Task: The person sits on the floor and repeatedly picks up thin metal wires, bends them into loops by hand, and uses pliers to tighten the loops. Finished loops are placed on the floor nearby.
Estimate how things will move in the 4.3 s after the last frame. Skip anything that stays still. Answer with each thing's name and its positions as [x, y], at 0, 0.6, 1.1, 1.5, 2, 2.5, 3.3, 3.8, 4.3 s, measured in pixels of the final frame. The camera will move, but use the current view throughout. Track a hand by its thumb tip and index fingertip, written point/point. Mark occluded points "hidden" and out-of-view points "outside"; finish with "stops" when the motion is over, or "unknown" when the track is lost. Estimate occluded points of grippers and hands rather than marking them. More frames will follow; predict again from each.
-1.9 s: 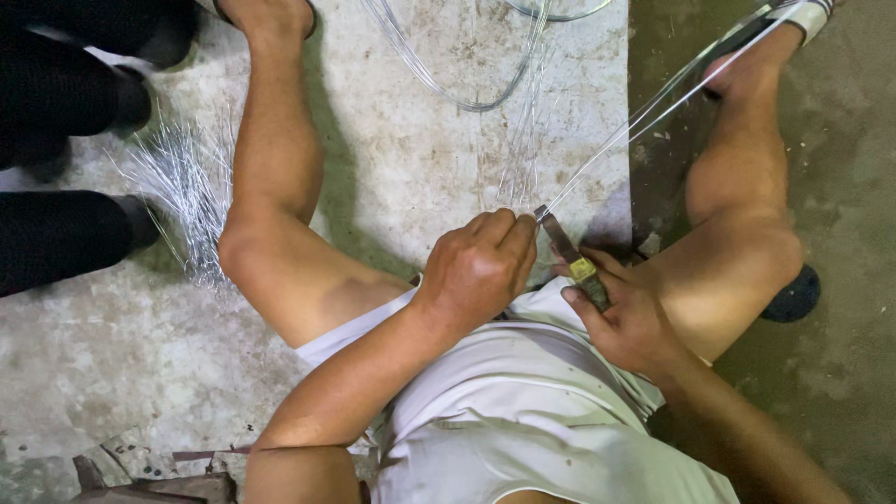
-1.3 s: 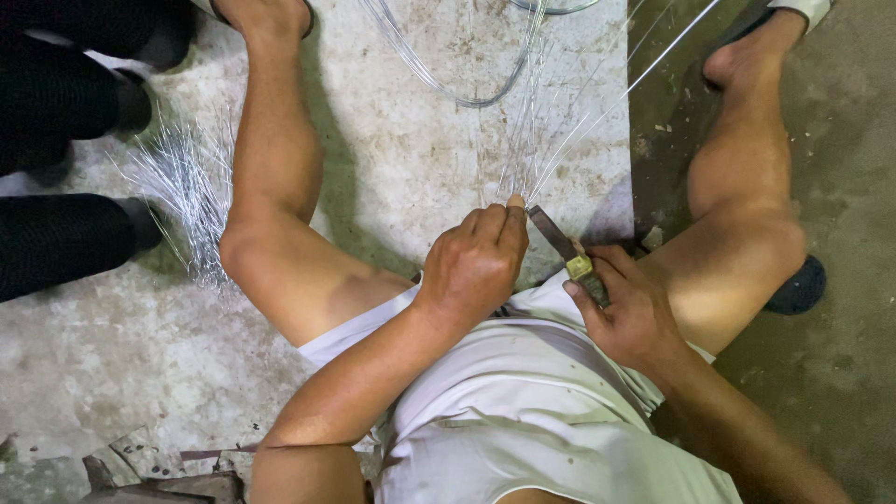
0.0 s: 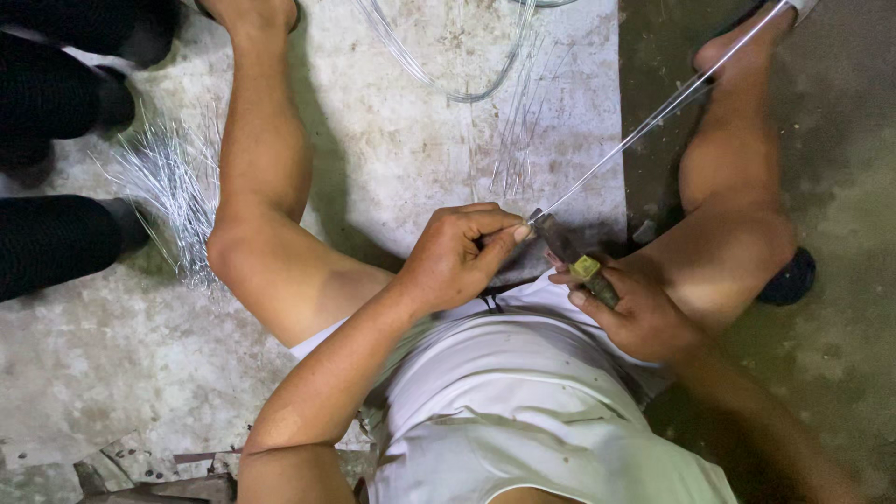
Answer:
pliers with yellow-green and pink handles: [571, 256] [569, 254] [566, 252] [566, 252] [566, 251] [556, 240] stops
small bunch of thin metal wires: [644, 129] [634, 124] [619, 121] [618, 126] [617, 134] [600, 121] [613, 127] [618, 126] [617, 121]
left hand: [521, 235]/[524, 232] [522, 231]/[525, 233] [520, 225]/[534, 238] [520, 223]/[534, 240] [519, 220]/[534, 241] [511, 218]/[508, 188] [517, 216]/[516, 208] [519, 213]/[524, 209] [519, 215]/[531, 223]
right hand: [572, 295]/[557, 280] [570, 294]/[561, 281] [566, 292]/[555, 268] [568, 289]/[559, 272] [565, 282]/[563, 257] [558, 269]/[564, 249] [556, 275]/[548, 249] [555, 283]/[543, 272] [555, 276]/[548, 254]

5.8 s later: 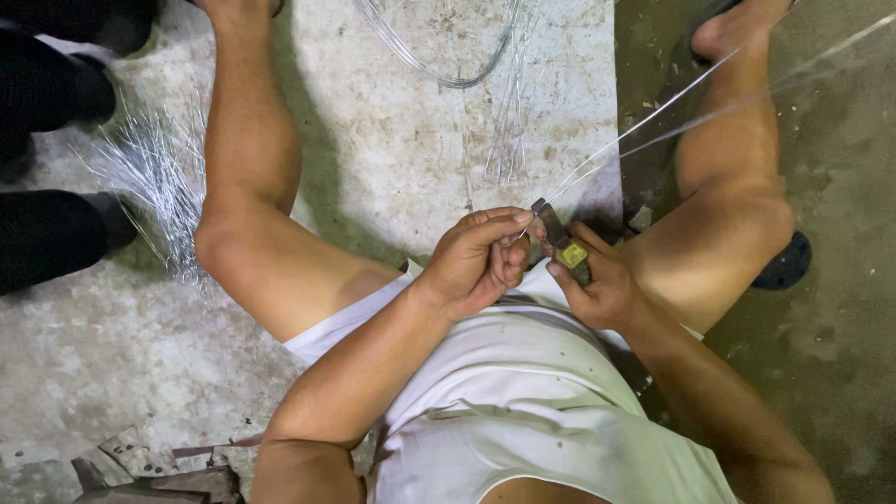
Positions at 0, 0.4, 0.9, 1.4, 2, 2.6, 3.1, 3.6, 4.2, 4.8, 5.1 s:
pliers with yellow-green and pink handles: [563, 245] [562, 247] [565, 251] [670, 217] [807, 261] [790, 274] [775, 286] stops
small bunch of thin metal wires: [641, 137] [640, 135] [651, 145] [605, 115] [529, 129] [588, 124] [606, 118] [596, 133] [298, 89] [181, 125] [213, 160]
left hand: [519, 217]/[532, 229] [519, 227]/[533, 241] [521, 233]/[534, 246] [527, 221]/[538, 212] [518, 223]/[531, 215] [526, 226]/[529, 215] [514, 233]/[511, 225] [502, 234]/[498, 231] [303, 198]/[300, 188] [213, 147]/[190, 142] [400, 73]/[396, 53]
right hand: [551, 266]/[549, 254] [545, 268]/[543, 252] [550, 269]/[546, 256] [635, 251]/[639, 227] [778, 266]/[802, 278] [803, 223]/[815, 230] [525, 209]/[517, 213] [519, 204]/[508, 202] [508, 179]/[504, 166] [527, 146]/[526, 147] [519, 150]/[519, 150]

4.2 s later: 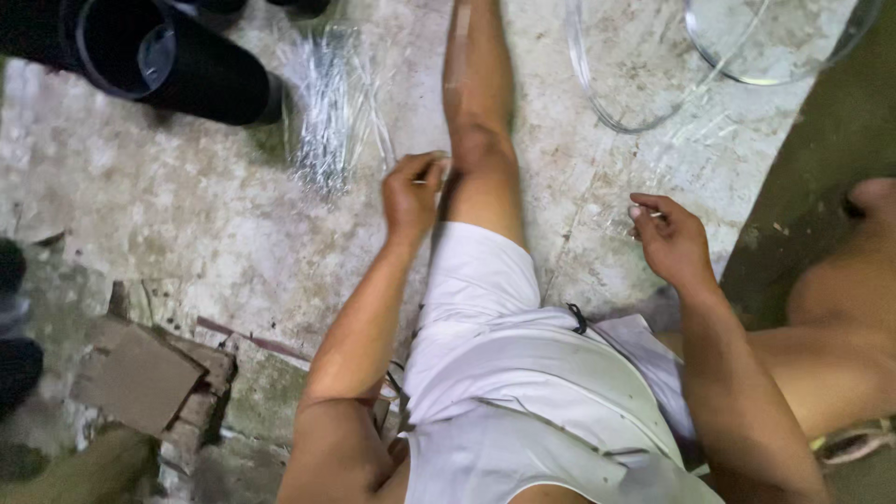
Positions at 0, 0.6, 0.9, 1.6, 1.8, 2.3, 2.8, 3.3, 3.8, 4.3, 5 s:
small bunch of thin metal wires: [456, 77] [341, 81] [348, 112] stops
few long thin metal wires: hidden hidden hidden hidden hidden hidden [580, 101] [619, 116] [649, 160] outside [739, 228]
left hand: [440, 168]/[440, 158] [379, 102]/[361, 91] [561, 88]/[565, 69] [613, 114]/[615, 114] [622, 110]/[623, 105] [627, 94]/[629, 88] [594, 150]/[599, 141] [618, 134]/[625, 133] [636, 163]/[650, 158] [577, 163]/[578, 149] [623, 113]/[636, 117]
right hand: [632, 212]/[630, 199] [644, 192]/[641, 194] [635, 194]/[635, 194] [623, 193]/[627, 183] [622, 191]/[626, 186] [621, 197]/[621, 195] [606, 208]/[609, 202] [615, 193]/[622, 188] [664, 153]/[658, 149] outside [745, 230]/[747, 215]

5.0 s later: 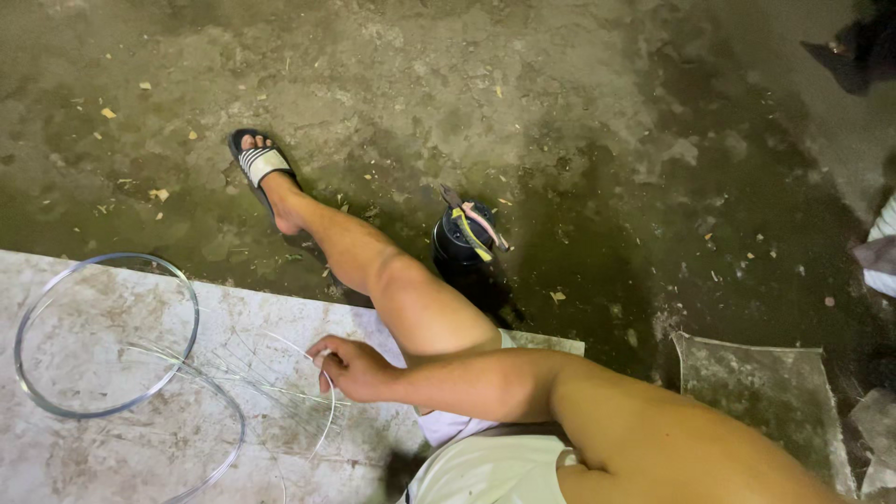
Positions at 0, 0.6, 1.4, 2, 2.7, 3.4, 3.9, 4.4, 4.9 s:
few long thin metal wires: [319, 367] [318, 383] outside outside [159, 499] [158, 500] [194, 477] [207, 483] outside
left hand: [216, 490]/[226, 462] [192, 503]/[182, 483] outside outside outside/[155, 484] outside/[160, 481] [195, 487]/[201, 459] [204, 489]/[209, 464] outside/[155, 499]
right hand: [319, 365]/[309, 361] [311, 385]/[287, 378] [299, 416]/[283, 414] [321, 417]/[309, 418] [355, 453]/[349, 464] [342, 450]/[338, 459] [250, 486]/[237, 481] [264, 479]/[258, 481] [284, 491]/[270, 491]

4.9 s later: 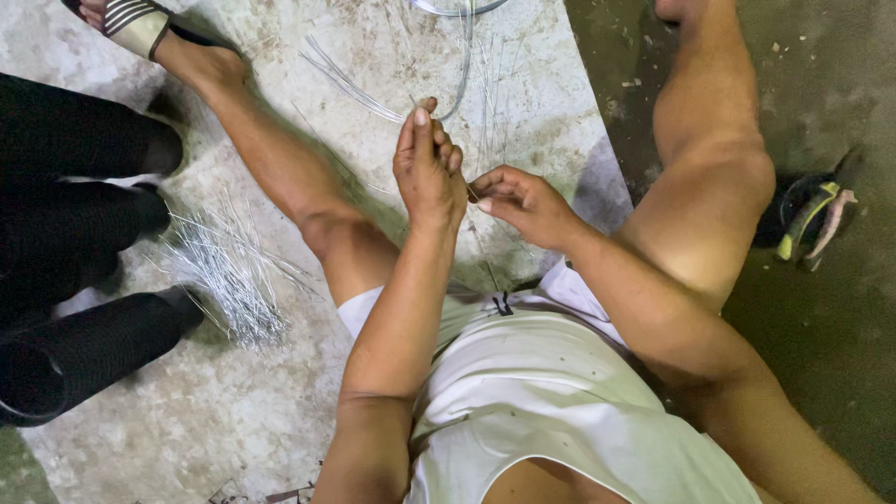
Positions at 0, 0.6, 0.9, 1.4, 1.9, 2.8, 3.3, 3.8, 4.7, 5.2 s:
few long thin metal wires: [441, 147] [450, 162] [420, 183] [441, 219] [445, 202] [494, 168] [438, 134] [416, 139] [459, 162] [530, 149]
left hand: [419, 115]/[434, 102] [424, 122]/[439, 113] [314, 139]/[323, 126] [280, 209]/[287, 214] [312, 179]/[320, 176] [505, 192]/[497, 179] [445, 137]/[459, 117] [395, 127]/[416, 115] [445, 117]/[471, 126] [539, 150]/[546, 152]
right hand: [484, 206]/[476, 193] [485, 206]/[482, 209] [525, 213]/[527, 208] [577, 233]/[588, 222] [595, 220]/[602, 213] [565, 184]/[569, 186] [532, 215]/[534, 218] [541, 226]/[544, 227] [531, 231]/[533, 211] [551, 140]/[555, 103]

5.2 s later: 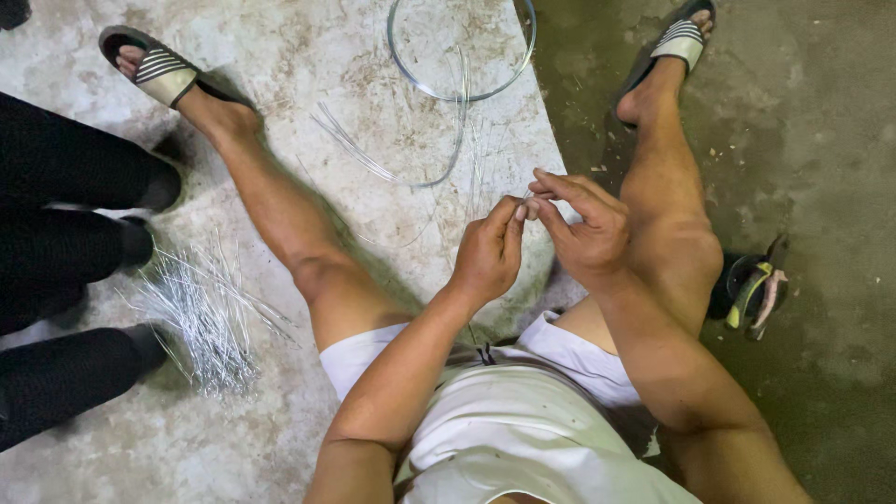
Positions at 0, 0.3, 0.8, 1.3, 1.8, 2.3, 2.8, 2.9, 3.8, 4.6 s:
few long thin metal wires: [515, 207] [512, 205] [430, 217] [417, 215] [434, 210] [490, 232] [488, 215] [482, 219] [461, 209] [458, 210]
left hand: [523, 209]/[529, 211] [514, 203]/[524, 209] [373, 158]/[399, 163] [315, 173]/[335, 170] [349, 173]/[370, 161] [522, 249]/[519, 233] [492, 234]/[469, 198] [420, 203]/[392, 168] [524, 256]/[523, 252] [521, 254]/[521, 255]
right hand: [534, 201]/[538, 171] [528, 195]/[534, 166] [482, 268]/[480, 263] [527, 260]/[531, 253] [529, 253]/[529, 255] [527, 244]/[528, 246] [537, 245]/[538, 246] [547, 245]/[548, 244] [531, 261]/[530, 261] [534, 261]/[534, 265]

